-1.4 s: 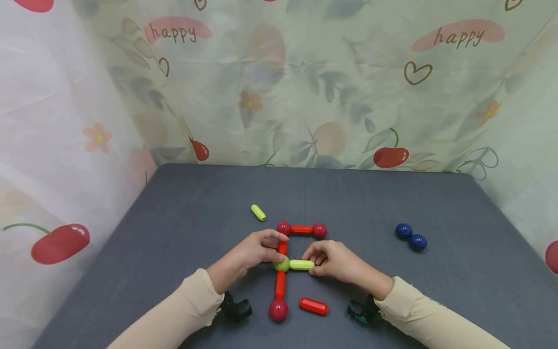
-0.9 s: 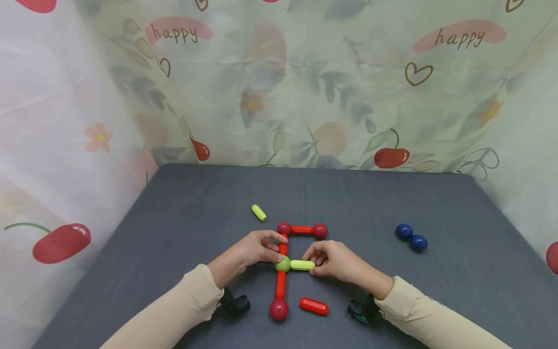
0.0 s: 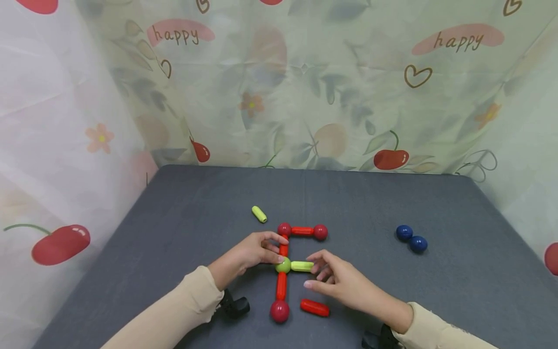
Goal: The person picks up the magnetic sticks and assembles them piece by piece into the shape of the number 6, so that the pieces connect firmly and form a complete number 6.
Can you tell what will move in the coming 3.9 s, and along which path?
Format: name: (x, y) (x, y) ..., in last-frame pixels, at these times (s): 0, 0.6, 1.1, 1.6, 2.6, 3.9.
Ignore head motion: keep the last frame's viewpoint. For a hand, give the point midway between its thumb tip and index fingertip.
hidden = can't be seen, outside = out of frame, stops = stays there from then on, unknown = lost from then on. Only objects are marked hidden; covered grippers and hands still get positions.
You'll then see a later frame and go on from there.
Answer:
red magnetic stick: (315, 308) (315, 308) (307, 315) stops
right hand: (305, 268) (305, 306) (298, 312) (295, 311) (307, 309) (392, 227)

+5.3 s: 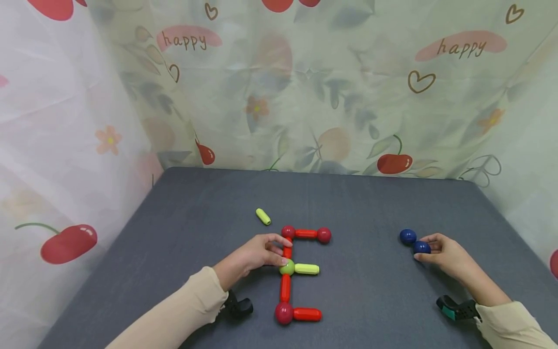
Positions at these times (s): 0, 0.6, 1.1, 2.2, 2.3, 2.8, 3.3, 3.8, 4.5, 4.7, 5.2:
blue magnetic ball: (422, 249) (410, 237) (374, 229) (333, 269) (331, 270) stops
right hand: (413, 246) (399, 234) (365, 225) (326, 267) (325, 267) stops

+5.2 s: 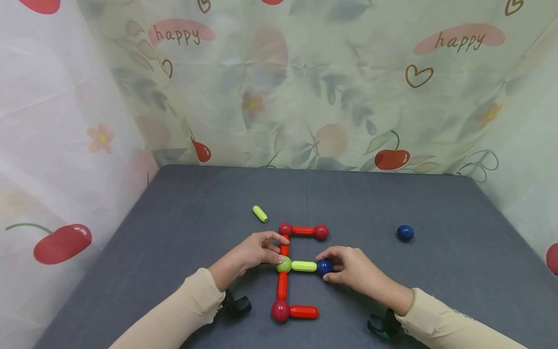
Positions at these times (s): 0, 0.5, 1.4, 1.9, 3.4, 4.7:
yellow-green magnetic stick: (260, 213) (260, 213) (260, 214) (258, 213) (309, 276) (313, 294)
left hand: (286, 248) (269, 218) (262, 210) (261, 212) (311, 270) (318, 291)

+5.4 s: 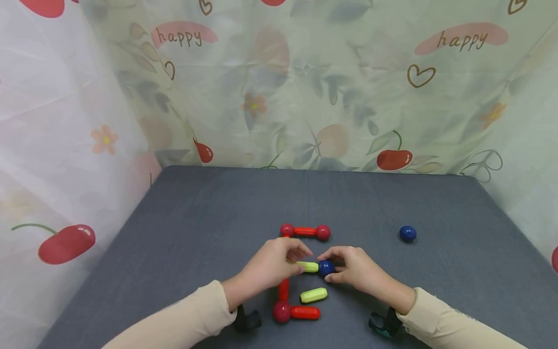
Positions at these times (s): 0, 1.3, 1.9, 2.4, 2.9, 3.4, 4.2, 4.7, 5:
yellow-green magnetic stick: (314, 295) (314, 295) (314, 295) (314, 295) (314, 294) (329, 272) (329, 293) stops
left hand: (307, 262) (288, 260) stops
right hand: (320, 267) (318, 260) (305, 279) (306, 294) (308, 293) (321, 268) (326, 284) stops

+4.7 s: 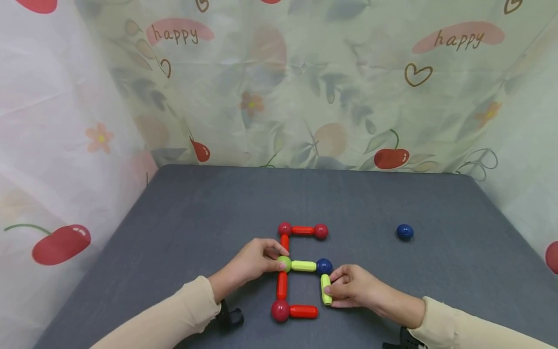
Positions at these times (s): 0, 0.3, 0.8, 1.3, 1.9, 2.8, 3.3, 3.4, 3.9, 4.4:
right hand: (324, 283) (325, 283) (325, 284) (325, 284) (354, 243) (396, 213) (394, 228) stops

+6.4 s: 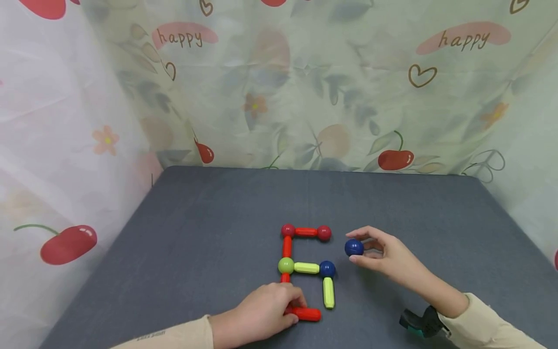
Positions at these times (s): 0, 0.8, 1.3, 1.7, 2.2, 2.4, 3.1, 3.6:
blue magnetic ball: (354, 249) (332, 312) (331, 318) stops
right hand: (345, 244) (324, 308) (325, 314) (327, 313) (326, 313) (326, 313) (319, 293) (320, 294)

